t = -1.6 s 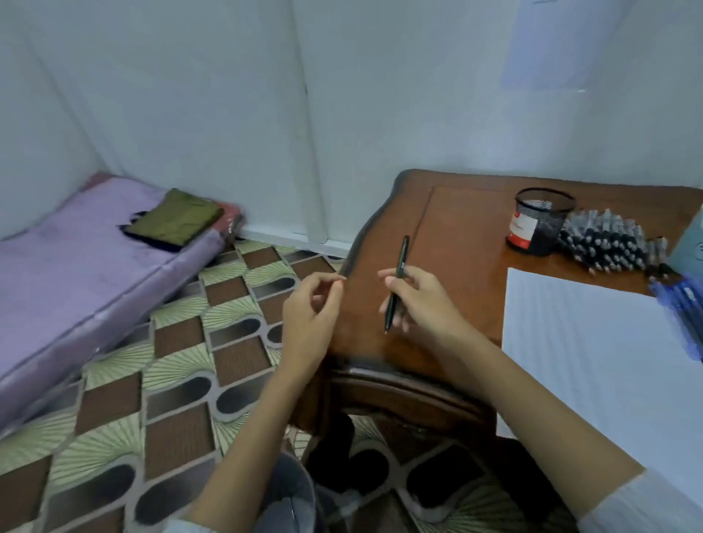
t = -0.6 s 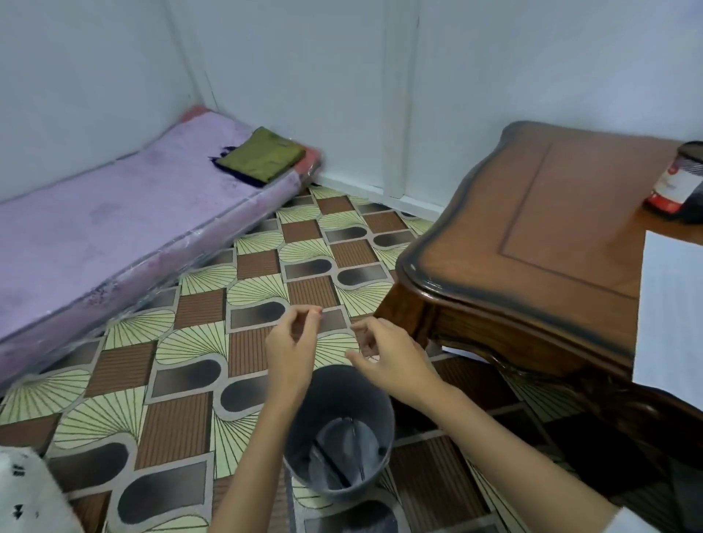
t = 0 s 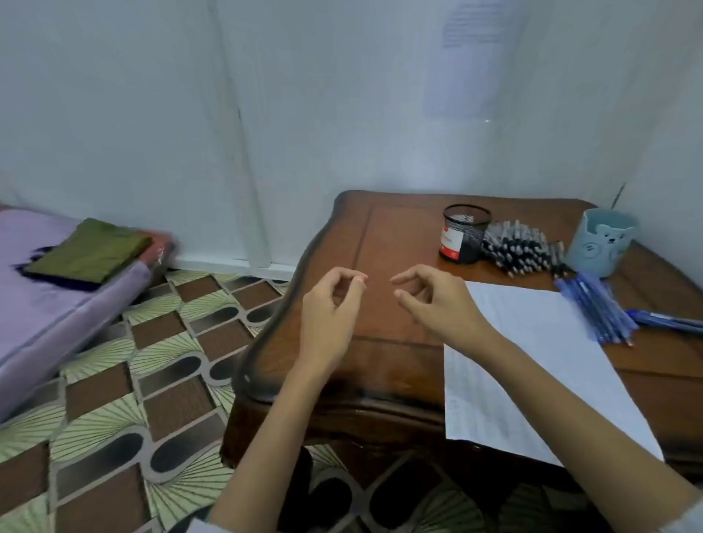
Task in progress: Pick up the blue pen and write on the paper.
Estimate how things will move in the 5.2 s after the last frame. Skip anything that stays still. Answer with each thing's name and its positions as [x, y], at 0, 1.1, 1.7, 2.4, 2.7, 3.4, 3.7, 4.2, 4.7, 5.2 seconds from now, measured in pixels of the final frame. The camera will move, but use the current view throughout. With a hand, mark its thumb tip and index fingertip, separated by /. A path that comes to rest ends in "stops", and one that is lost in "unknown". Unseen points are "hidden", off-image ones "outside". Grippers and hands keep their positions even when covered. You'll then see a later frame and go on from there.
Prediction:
blue ballpoint pen: hidden [691, 322] [643, 277] [546, 276] [550, 272] [543, 279] [543, 279] [556, 276] [547, 278] [557, 276]
left hand: [359, 277]/[370, 281] [582, 319]/[574, 299] [533, 297]/[536, 282] [503, 312]/[506, 293] stops
right hand: [395, 290]/[390, 284] [654, 319]/[644, 308] [626, 273]/[622, 244] [557, 259]/[530, 269] [528, 254]/[540, 271] [513, 284]/[527, 291] [511, 286]/[525, 291] [520, 279]/[530, 289] [514, 284]/[529, 290] [523, 275]/[533, 288]

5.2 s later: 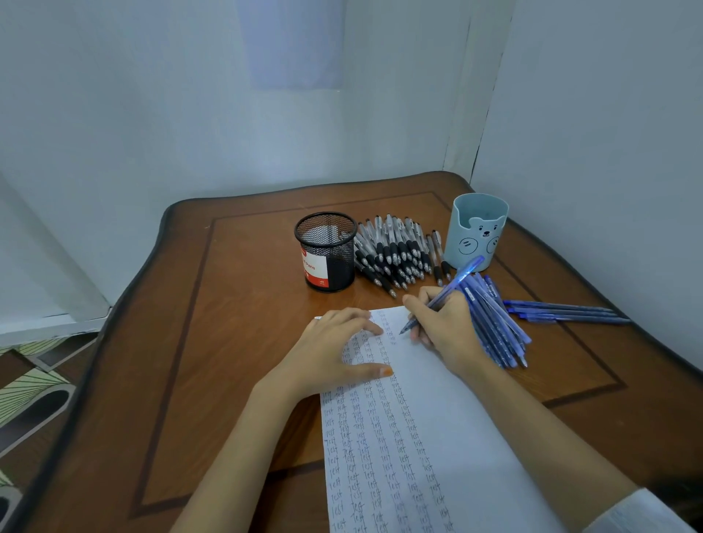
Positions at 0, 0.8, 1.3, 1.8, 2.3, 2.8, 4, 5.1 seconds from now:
blue ballpoint pen: [442, 296] [439, 295] [441, 298] [434, 301] [490, 296] [485, 302] hidden hidden
blue ballpoint pen: hidden hidden hidden hidden hidden hidden [540, 298] [430, 300]
left hand: [391, 367]/[387, 328] [392, 368]/[385, 330] [391, 368]/[386, 330] [391, 367]/[386, 329] [429, 359]/[423, 327] [462, 364]/[447, 328] [433, 339]/[430, 321] [392, 380]/[384, 331]
right hand: [405, 299]/[420, 317] [420, 275]/[408, 321] [410, 282]/[413, 314] [431, 271]/[411, 290] [475, 304]/[478, 293] [470, 293]/[479, 275] [525, 293]/[516, 263] [394, 297]/[416, 320]

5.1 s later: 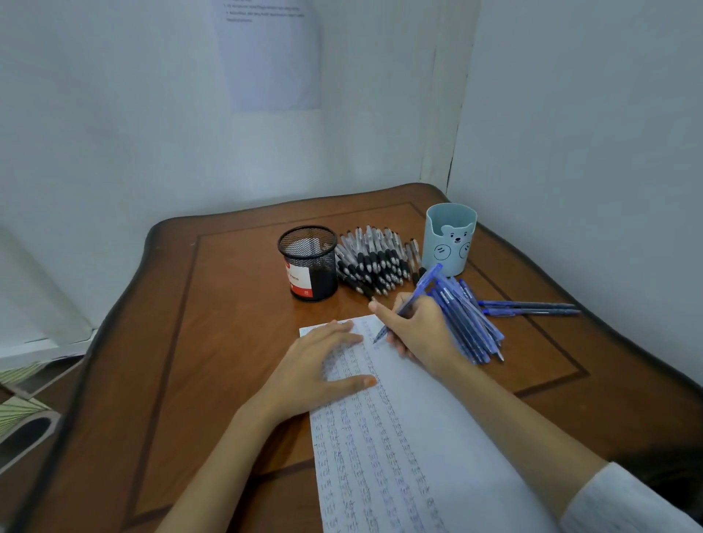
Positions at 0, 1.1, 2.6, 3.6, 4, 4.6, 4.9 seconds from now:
blue ballpoint pen: [408, 303] [412, 308] [404, 315] [448, 297] [454, 306] hidden hidden
left hand: [374, 380]/[366, 335] [375, 379]/[366, 334] [373, 378]/[366, 337] [386, 366]/[372, 334] [386, 365]/[371, 333] [394, 371]/[378, 339] [394, 371]/[378, 338]
right hand: [374, 302]/[396, 323] [386, 320]/[404, 326] [395, 289]/[384, 293] [442, 291]/[447, 291] [432, 301]/[440, 285] [501, 315]/[493, 298] [499, 307]/[498, 299]

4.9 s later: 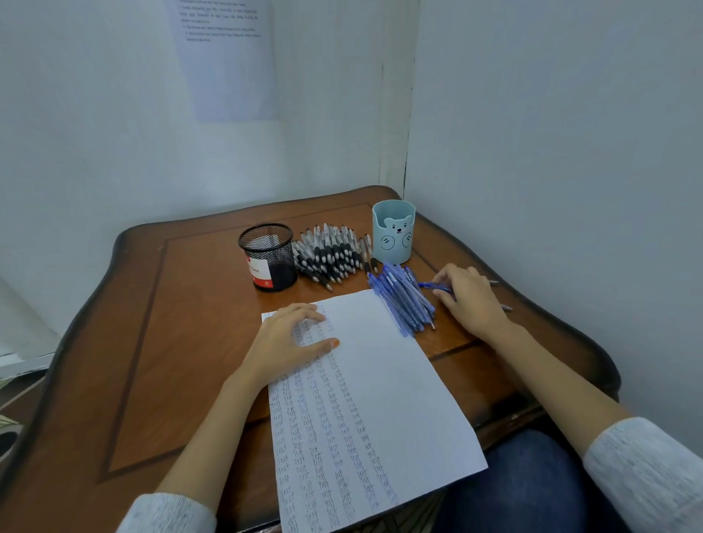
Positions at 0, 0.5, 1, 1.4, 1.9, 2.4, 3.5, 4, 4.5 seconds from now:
blue ballpoint pen: [453, 287] [391, 279] [363, 296] [372, 295] [361, 294] [364, 296] [368, 296] [375, 290] [361, 291]
right hand: [433, 285]/[433, 279] [367, 265]/[370, 269] [364, 267]/[336, 291] [356, 265]/[348, 284] [324, 293]/[348, 306] [340, 305]/[351, 309] [342, 305]/[355, 311] [343, 295]/[353, 307] [342, 272]/[338, 277]

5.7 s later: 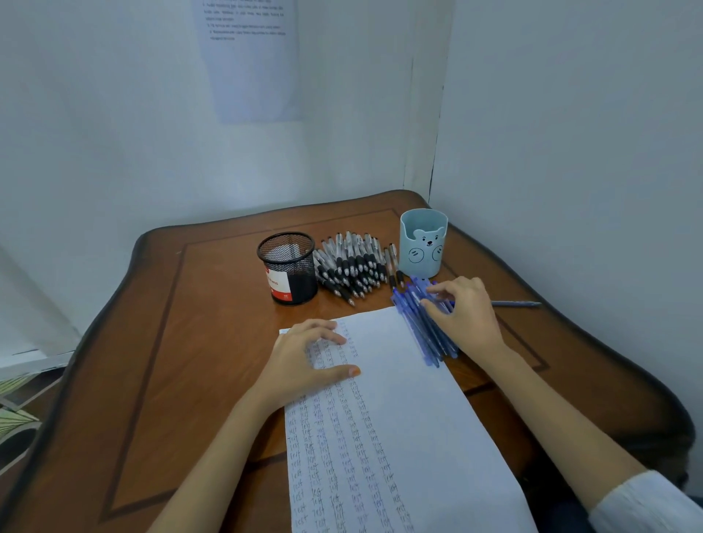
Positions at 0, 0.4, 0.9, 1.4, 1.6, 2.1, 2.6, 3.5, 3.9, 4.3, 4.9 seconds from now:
blue ballpoint pen: [498, 303] [495, 303] [473, 302] [439, 299] [442, 312] [384, 311] [398, 308] [389, 316] stops
right hand: [424, 296]/[429, 284] [466, 293]/[461, 284] [463, 297]/[453, 276] [424, 294]/[416, 279] [417, 293]/[409, 280] [373, 285]/[371, 316] [354, 309]/[379, 329] [360, 332]/[374, 338] [361, 333]/[375, 338] [362, 332]/[374, 339] [378, 289]/[366, 304]

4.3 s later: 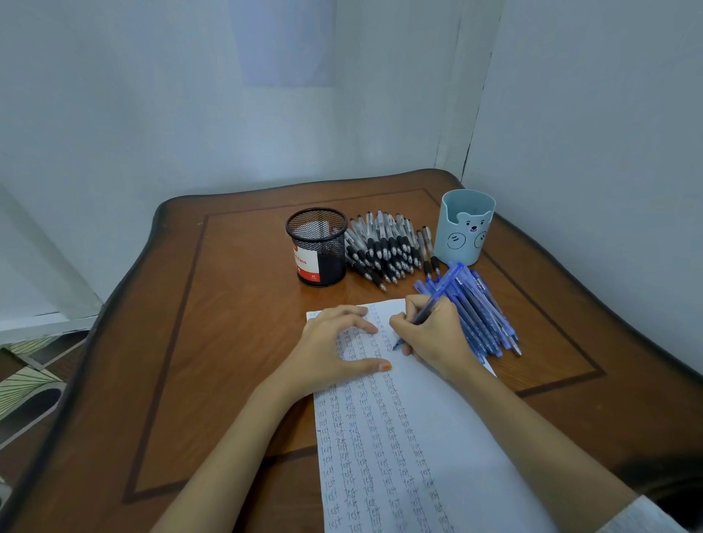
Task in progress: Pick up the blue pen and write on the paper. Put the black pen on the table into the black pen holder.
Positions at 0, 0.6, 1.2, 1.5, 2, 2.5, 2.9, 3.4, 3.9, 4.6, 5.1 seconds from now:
blue ballpoint pen: [427, 307] [429, 303] [468, 296] [481, 295] hidden hidden hidden hidden hidden hidden hidden
black mesh pen holder: [317, 247] [317, 247] [317, 247] [317, 247] [317, 247] [317, 247] [308, 240] [306, 301] stops
bunch of black pens: [383, 247] [383, 247] [383, 247] [383, 247] [383, 247] [383, 247] [383, 247] [383, 247] [379, 243] [374, 246] [367, 243]
left hand: [389, 364]/[381, 330] [389, 364]/[379, 330] [391, 364]/[377, 328] [393, 363]/[378, 326] [376, 336]/[367, 321] [336, 256]/[283, 222] [331, 241]/[287, 216] [334, 313]/[286, 269] stops
right hand: [396, 321]/[410, 329] [420, 276]/[403, 292] [460, 291]/[461, 281] [471, 284]/[477, 275] [435, 309]/[428, 298] [372, 325]/[365, 304] [372, 331]/[364, 301] [405, 323]/[386, 319] [369, 242]/[394, 218] [346, 247]/[384, 192] [343, 258]/[361, 193]

